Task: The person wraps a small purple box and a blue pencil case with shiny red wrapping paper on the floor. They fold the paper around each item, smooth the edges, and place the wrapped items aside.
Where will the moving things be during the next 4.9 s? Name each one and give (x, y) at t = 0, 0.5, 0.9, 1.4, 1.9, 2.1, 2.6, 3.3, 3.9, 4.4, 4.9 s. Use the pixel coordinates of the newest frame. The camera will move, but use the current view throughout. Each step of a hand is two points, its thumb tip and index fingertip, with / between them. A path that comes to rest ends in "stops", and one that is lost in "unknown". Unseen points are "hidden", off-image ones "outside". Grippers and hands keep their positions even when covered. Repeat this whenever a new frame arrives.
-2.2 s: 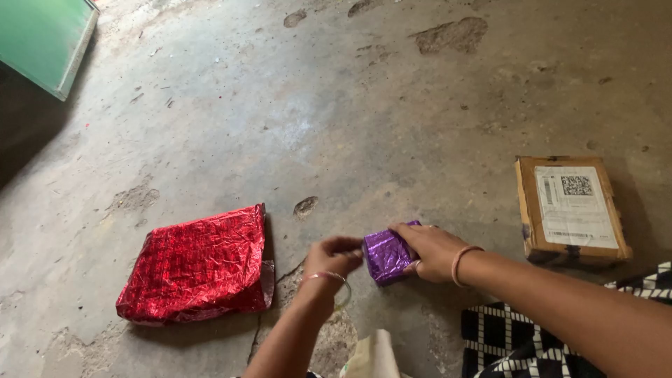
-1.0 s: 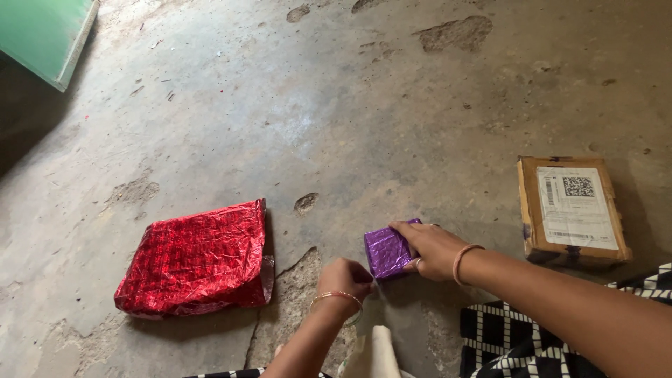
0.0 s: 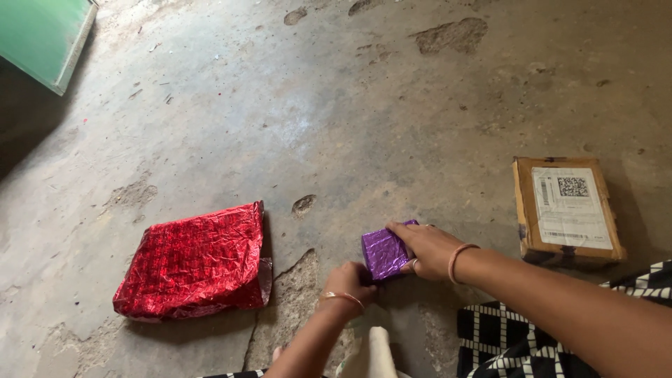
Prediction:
small purple foil-wrapped box: (391, 252) (391, 252) (393, 253) (394, 247) (393, 240) (389, 227) (384, 218) (382, 212) (386, 205) (382, 209) (380, 202)
left hand: (375, 288)/(371, 277) (372, 257)/(365, 241) (377, 260)/(371, 244) (379, 254)/(363, 247) (379, 241)/(371, 242) (362, 227)/(366, 232) (350, 219)/(359, 220) (349, 207)/(351, 212) (394, 232)/(327, 204) (384, 232)/(354, 215) (379, 231)/(378, 236)
right hand: (404, 268)/(389, 222) (405, 270)/(389, 225) (408, 274)/(388, 228) (407, 267)/(421, 233) (410, 263)/(417, 228) (406, 253)/(410, 202) (397, 237)/(399, 190) (402, 216)/(404, 187) (405, 203)/(398, 195) (399, 209)/(394, 201) (398, 211)/(411, 183)

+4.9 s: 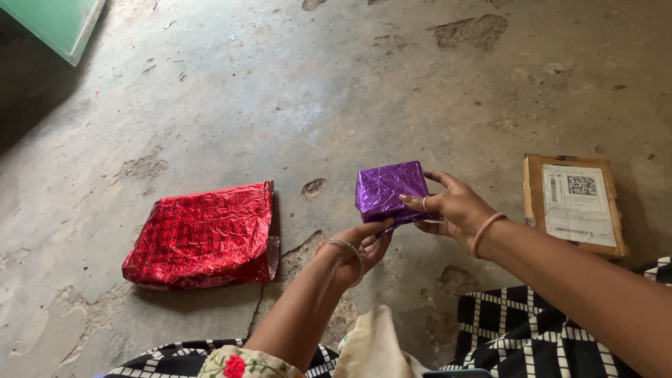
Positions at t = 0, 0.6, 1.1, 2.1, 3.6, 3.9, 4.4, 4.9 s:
small purple foil-wrapped box: (392, 192) (392, 189) (395, 186) (405, 192) (497, 163) (593, 159) (590, 171) (594, 193)
left hand: (388, 221)/(386, 226) (381, 219)/(381, 224) (377, 215)/(374, 216) (378, 210)/(381, 194) (462, 190)/(428, 180) (533, 156)/(523, 178) (540, 185)/(522, 189) (532, 186)/(499, 191)
right hand: (409, 202)/(423, 176) (401, 209)/(443, 146) (401, 207)/(442, 139) (415, 196)/(431, 176) (505, 174)/(505, 139) (593, 167)/(588, 139) (586, 186)/(578, 190) (592, 166)/(627, 139)

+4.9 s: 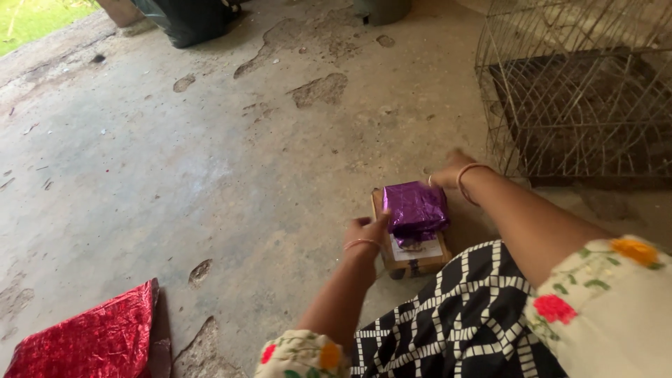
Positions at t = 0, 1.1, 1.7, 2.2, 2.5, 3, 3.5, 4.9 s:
red and silver wrapping paper: (94, 338) (74, 343) (200, 295) (243, 266) (285, 261) (268, 282) (331, 257) (239, 274)
ACC spiral notebook: hidden hidden (147, 348) (142, 349) (138, 354) (157, 347) (147, 353) (29, 375)
left hand: (388, 213)/(371, 220) (144, 317)/(132, 310) (281, 300)/(279, 269) (264, 305)/(222, 253) (269, 276)/(235, 244) (263, 309)/(242, 269) (248, 317)/(214, 274) (226, 334)/(217, 287)
right hand: (424, 189)/(446, 162) (271, 278)/(265, 232) (269, 235)/(286, 240) (274, 236)/(279, 257) (312, 217)/(313, 215) (309, 149)/(324, 121) (304, 330)/(294, 279) (316, 305)/(309, 259)

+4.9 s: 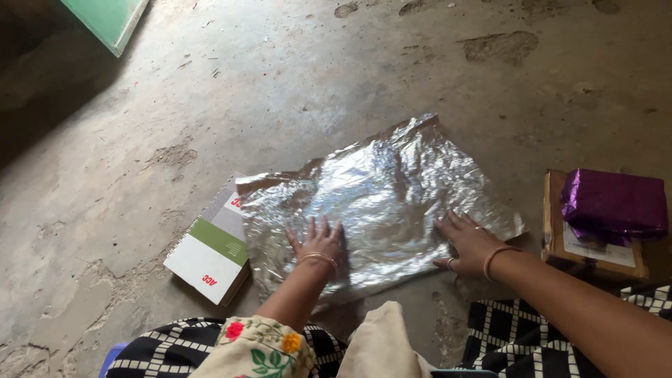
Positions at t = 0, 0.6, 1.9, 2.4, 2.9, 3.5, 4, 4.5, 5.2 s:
red and silver wrapping paper: (373, 212) (392, 218) (411, 221) (422, 229) (444, 232) (447, 234) (453, 221) (478, 218) (473, 220)
ACC spiral notebook: (218, 242) (218, 242) (218, 242) (218, 242) (239, 240) (237, 236) (244, 229) (234, 205) (193, 187)
left hand: (346, 263)/(343, 219) (405, 281)/(412, 245) (402, 277)/(385, 221) (398, 269)/(368, 216) (317, 255)/(280, 223) (255, 247)/(226, 246) (238, 234)/(234, 246) (249, 202)/(249, 206) (242, 185)/(250, 187)
right hand: (436, 265)/(436, 219) (429, 257)/(431, 216) (425, 269)/(421, 222) (428, 267)/(416, 220) (422, 284)/(414, 237) (431, 290)/(421, 247) (442, 285)/(429, 256) (439, 274)/(438, 252) (395, 252)/(405, 232)

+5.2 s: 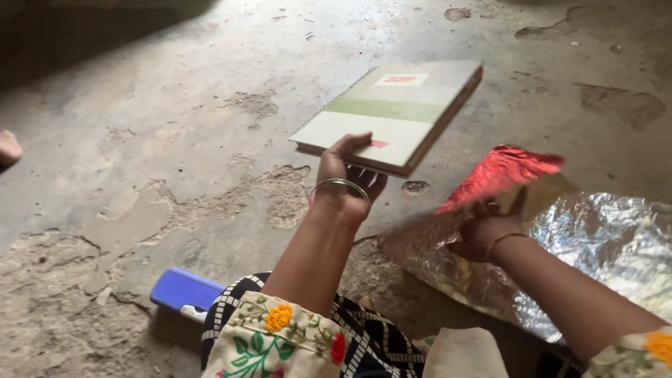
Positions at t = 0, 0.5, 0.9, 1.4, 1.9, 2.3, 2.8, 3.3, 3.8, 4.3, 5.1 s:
red and silver wrapping paper: (541, 247) (526, 254) (522, 252) (501, 233) (529, 217) (530, 209) (534, 211) (536, 205) (529, 205) (511, 208) (481, 246)
ACC spiral notebook: (391, 112) (475, 145) (461, 205) (424, 184) (459, 191) (460, 206) (473, 206) (403, 159) (328, 189) (315, 172) (315, 172)
blue pencil case: (191, 294) (191, 294) (191, 294) (191, 294) (191, 294) (191, 294) (191, 294) (191, 294) (191, 294) (191, 294) (225, 285)
left hand: (363, 135)/(365, 140) (440, 167)/(440, 172) (438, 187)/(443, 196) (405, 174)/(413, 181) (458, 207)/(453, 211) (416, 267)/(428, 225) (400, 259)/(410, 219) (421, 242)/(420, 216) (418, 240)/(413, 215) (409, 219)/(394, 207) (267, 296)/(279, 279)
right hand: (452, 251)/(463, 237) (392, 261)/(392, 230) (402, 274)/(408, 241) (452, 246)/(458, 243) (496, 203)/(480, 205) (502, 219)/(495, 218) (529, 211)/(515, 220) (437, 166)/(424, 168) (357, 201)/(351, 200) (458, 211)/(477, 198) (394, 230)/(403, 209)

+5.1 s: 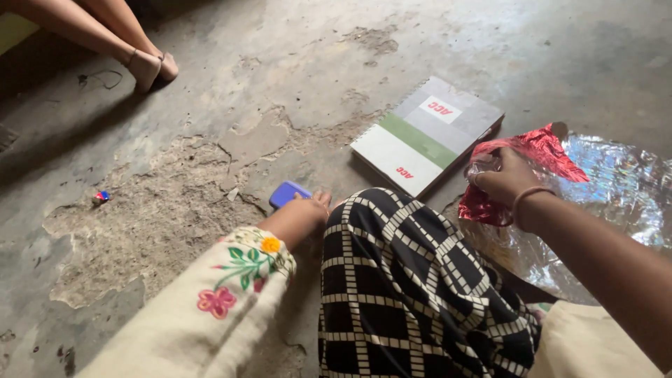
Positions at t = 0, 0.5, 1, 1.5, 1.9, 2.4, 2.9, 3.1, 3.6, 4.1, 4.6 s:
red and silver wrapping paper: (578, 210) (666, 205) (671, 196) (647, 171) (637, 165) (670, 176) outside (669, 180) (660, 180) (650, 174) (669, 173)
blue pencil case: (294, 200) (413, 114) outside outside outside outside outside outside outside outside outside
left hand: (331, 223)/(344, 210) (405, 143)/(404, 101) (594, 189)/(648, 114) (568, 198)/(647, 166) (541, 210)/(614, 168) (526, 206)/(621, 180) (495, 196)/(531, 151) (506, 199)/(531, 139) (517, 177)/(531, 139) (472, 114)/(469, 140) (525, 162)/(523, 96)
right hand: (469, 178)/(485, 157) (508, 183)/(522, 158) (484, 212)/(490, 190) (474, 224)/(474, 203) (588, 254)/(574, 239) (612, 229)/(617, 193) (584, 224)/(619, 181) (572, 239)/(608, 179) (569, 251)/(615, 179) (606, 220)/outside (601, 232)/(658, 171)

